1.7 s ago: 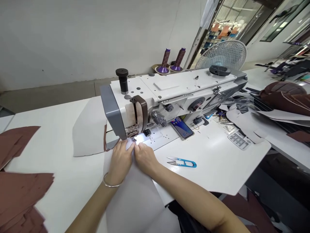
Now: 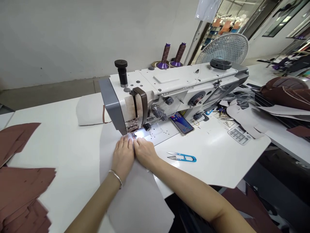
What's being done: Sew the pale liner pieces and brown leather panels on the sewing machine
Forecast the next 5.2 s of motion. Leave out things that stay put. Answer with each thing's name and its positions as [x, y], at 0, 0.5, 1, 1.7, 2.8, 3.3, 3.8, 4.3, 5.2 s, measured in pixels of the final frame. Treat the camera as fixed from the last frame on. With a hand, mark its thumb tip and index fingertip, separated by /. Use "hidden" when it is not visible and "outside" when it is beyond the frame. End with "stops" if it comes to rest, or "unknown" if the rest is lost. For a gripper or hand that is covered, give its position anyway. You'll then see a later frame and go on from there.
pale liner panel with brown leather backing: [133, 178] [135, 175] [134, 171] [122, 156] [111, 142] [110, 141] [109, 137] [108, 133] [106, 129]

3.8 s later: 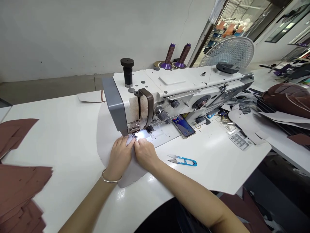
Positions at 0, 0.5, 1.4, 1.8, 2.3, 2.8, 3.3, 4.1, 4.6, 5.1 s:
pale liner panel with brown leather backing: [108, 137] [108, 132] [106, 129] [105, 125] [105, 124] [107, 119] [107, 115] [106, 115] [107, 116] [110, 117]
left hand: [129, 146]/[134, 139] [128, 146]/[134, 139] [129, 146]/[134, 140] [131, 148]/[134, 147] [125, 146]/[131, 138] [125, 144]/[130, 137] [126, 145]/[130, 137] [118, 142]/[121, 137] [121, 133]/[123, 129] [128, 122]/[126, 124]

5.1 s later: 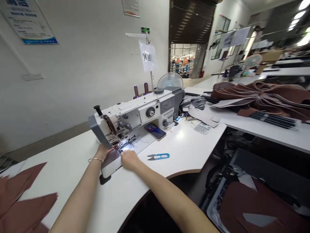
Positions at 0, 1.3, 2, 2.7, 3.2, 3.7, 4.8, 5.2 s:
pale liner panel with brown leather backing: [101, 142] [95, 138] stops
pale liner panel with brown leather backing: hidden outside [88, 180] [92, 173] [88, 178] [85, 181] [86, 178] [85, 178]
left hand: [113, 141]/[112, 143] [1, 226]/outside [93, 189]/[95, 182] [112, 191]/[117, 194] [113, 170]/[119, 160] [116, 162]/[121, 158] [117, 159]/[121, 154] [118, 159]/[121, 154]
right hand: [124, 159]/[122, 159] [122, 158]/[122, 160] [115, 164]/[119, 170] [123, 172]/[124, 168] [126, 160]/[127, 161] [126, 163]/[123, 162] [126, 161]/[122, 157] [126, 160]/[122, 157]

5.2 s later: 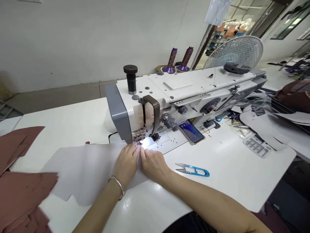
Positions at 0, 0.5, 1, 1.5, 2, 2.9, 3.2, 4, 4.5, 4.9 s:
pale liner panel with brown leather backing: [92, 172] [93, 170] [92, 165] [90, 147] [87, 138] [88, 127] [87, 124] [85, 124] [72, 145] [70, 147]
left hand: [136, 154]/[140, 147] [135, 156]/[139, 149] [135, 155]/[138, 147] [130, 153]/[135, 148] [132, 154]/[137, 148] [134, 158]/[139, 151] [133, 155]/[138, 148] [130, 153]/[136, 145] [131, 153]/[133, 147] [131, 150]/[135, 149]
right hand: [146, 158]/[141, 151] [143, 155]/[140, 152] [142, 154]/[140, 154] [144, 154]/[142, 154] [144, 156]/[142, 157] [143, 157]/[141, 157] [143, 156]/[140, 156] [144, 155]/[140, 154] [142, 152]/[139, 151] [141, 147]/[141, 150]

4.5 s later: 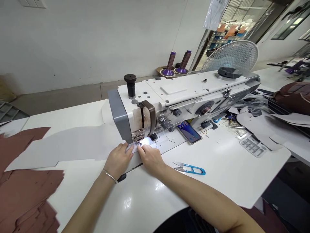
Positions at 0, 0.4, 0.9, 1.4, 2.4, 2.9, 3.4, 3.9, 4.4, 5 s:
pale liner panel with brown leather backing: [77, 144] [76, 146] [76, 146] [75, 145] [97, 163] [136, 201] [133, 201] [134, 200] [136, 200] [137, 200]
right hand: [142, 152]/[139, 150] [141, 147]/[141, 150] [143, 152]/[141, 153] [143, 151]/[140, 150] [141, 151]/[141, 152] [145, 152]/[143, 152] [146, 155]/[144, 157] [142, 157]/[139, 155] stops

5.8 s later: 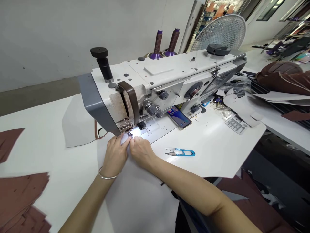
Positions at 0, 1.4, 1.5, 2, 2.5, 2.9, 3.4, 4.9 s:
pale liner panel with brown leather backing: [136, 191] [133, 181] [133, 179] [132, 173] [128, 168] [122, 162] [119, 154] [109, 144]

